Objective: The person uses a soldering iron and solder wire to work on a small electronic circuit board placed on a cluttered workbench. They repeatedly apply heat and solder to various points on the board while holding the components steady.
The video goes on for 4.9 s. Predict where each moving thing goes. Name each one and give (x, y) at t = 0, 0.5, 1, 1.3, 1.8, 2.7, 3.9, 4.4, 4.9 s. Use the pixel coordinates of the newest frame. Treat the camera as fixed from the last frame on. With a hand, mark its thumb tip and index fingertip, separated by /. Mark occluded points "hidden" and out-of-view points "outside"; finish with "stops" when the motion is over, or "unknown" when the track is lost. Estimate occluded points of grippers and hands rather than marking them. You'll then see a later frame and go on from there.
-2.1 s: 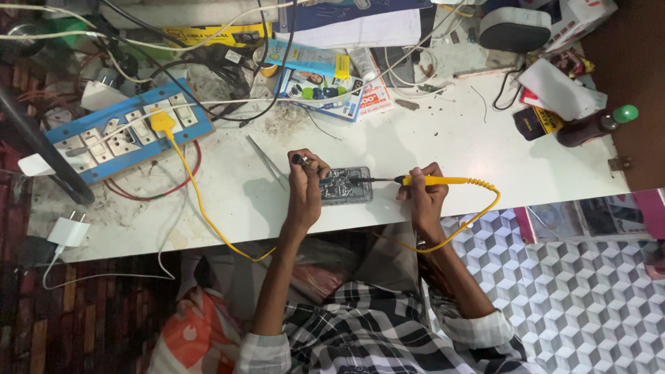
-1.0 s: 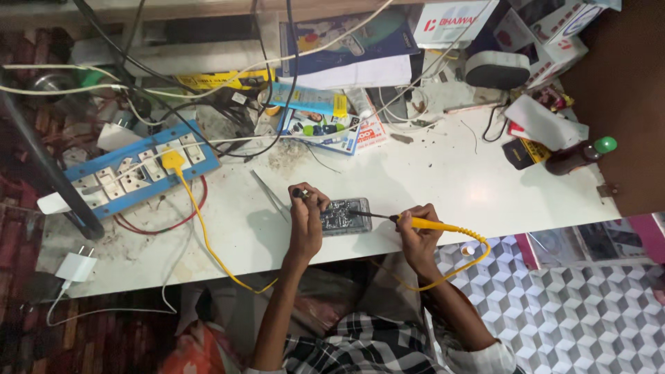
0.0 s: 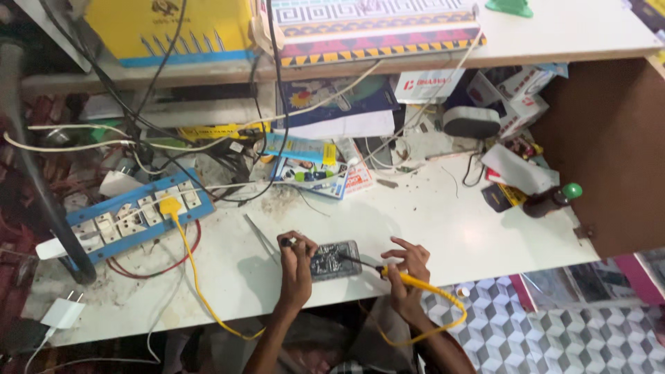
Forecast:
yellow soldering iron: (403, 277) (399, 281) (389, 254) (380, 230) (388, 238) (411, 254) (409, 254) (412, 255) (415, 253)
right hand: (390, 266)/(388, 272) (389, 267)/(389, 273) (370, 247)/(375, 224) (360, 227)/(359, 207) (370, 230)/(376, 240) (403, 242)/(398, 254) stops

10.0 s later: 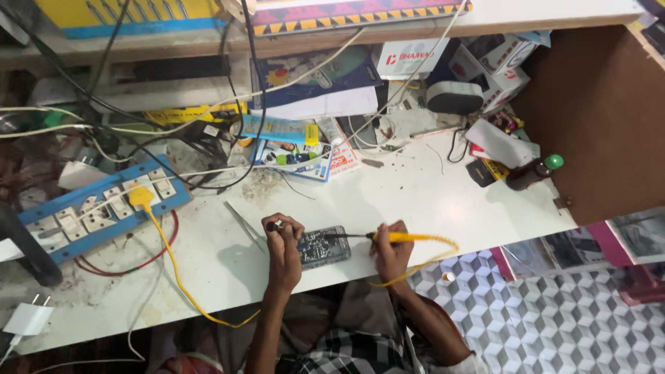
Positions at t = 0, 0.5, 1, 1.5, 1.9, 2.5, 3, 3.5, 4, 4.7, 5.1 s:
yellow soldering iron: (392, 237) (396, 232) (393, 230) (394, 231) (394, 232) (385, 235) (362, 240) (360, 224) (392, 229) (385, 242) (385, 237)
right hand: (383, 224)/(385, 235) (392, 218)/(387, 229) (388, 218)/(385, 227) (390, 219)/(386, 230) (389, 220)/(388, 231) (375, 227)/(377, 233) (343, 230)/(357, 238) (340, 216)/(354, 230) (385, 224)/(384, 224) (375, 230)/(378, 240) (377, 227)/(376, 237)

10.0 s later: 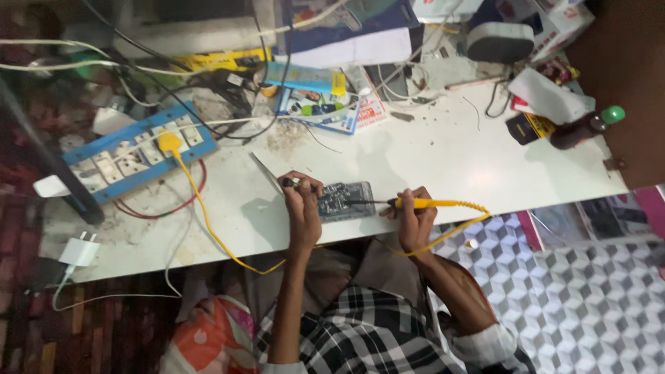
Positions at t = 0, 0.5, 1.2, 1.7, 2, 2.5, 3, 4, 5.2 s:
yellow soldering iron: (415, 204) (411, 206) (414, 198) (419, 199) (417, 202) (417, 199) (414, 202) (427, 191) (422, 196)
green and black screwdriver: (296, 185) (304, 179) (301, 178) (310, 172) (309, 172) (311, 174) (314, 176) (314, 174) (316, 169)
left hand: (303, 181)/(306, 183) (310, 178)/(317, 178) (311, 177)/(312, 174) (319, 171)/(321, 172) (316, 169)/(322, 171) (316, 172)/(324, 170) (319, 174)/(326, 169) stops
right hand: (409, 191)/(401, 201) (401, 195)/(399, 206) (402, 185)/(402, 197) (408, 187)/(409, 199) (409, 188)/(408, 200) (412, 185)/(407, 197) (404, 187)/(405, 201) (422, 174)/(418, 189) (420, 182)/(412, 193)

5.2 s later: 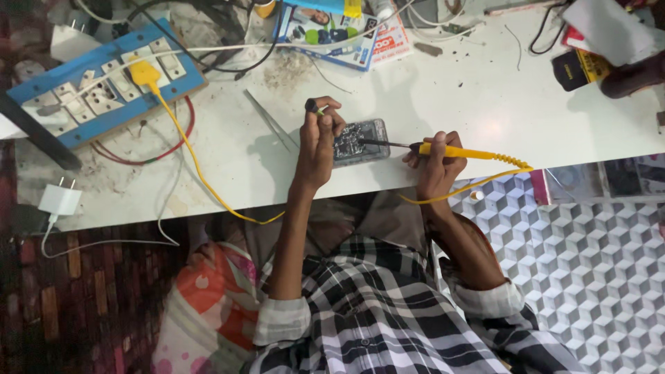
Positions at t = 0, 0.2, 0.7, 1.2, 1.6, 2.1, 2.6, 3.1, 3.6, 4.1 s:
yellow soldering iron: (441, 151) (438, 155) (438, 152) (433, 140) (434, 142) (429, 145) (429, 142) (428, 144) stops
green and black screwdriver: (320, 112) (311, 112) (313, 116) (296, 120) (294, 113) (298, 113) (299, 115) (295, 119) (300, 116) (307, 117)
left hand: (327, 115)/(337, 109) (319, 119)/(326, 111) (316, 118)/(326, 114) (301, 120)/(313, 113) (301, 116)/(312, 107) (305, 116)/(313, 104) (307, 115)/(313, 103) (304, 117)/(310, 105) (302, 117)/(318, 107) (314, 116)/(323, 107)
right hand: (441, 135)/(430, 146) (432, 141)/(427, 147) (424, 143)/(424, 142) (424, 136)/(419, 129) (431, 134)/(419, 137) (422, 134)/(416, 140) (420, 132)/(415, 139) (420, 132)/(414, 137) (417, 136)/(413, 142) (415, 134)/(410, 141)

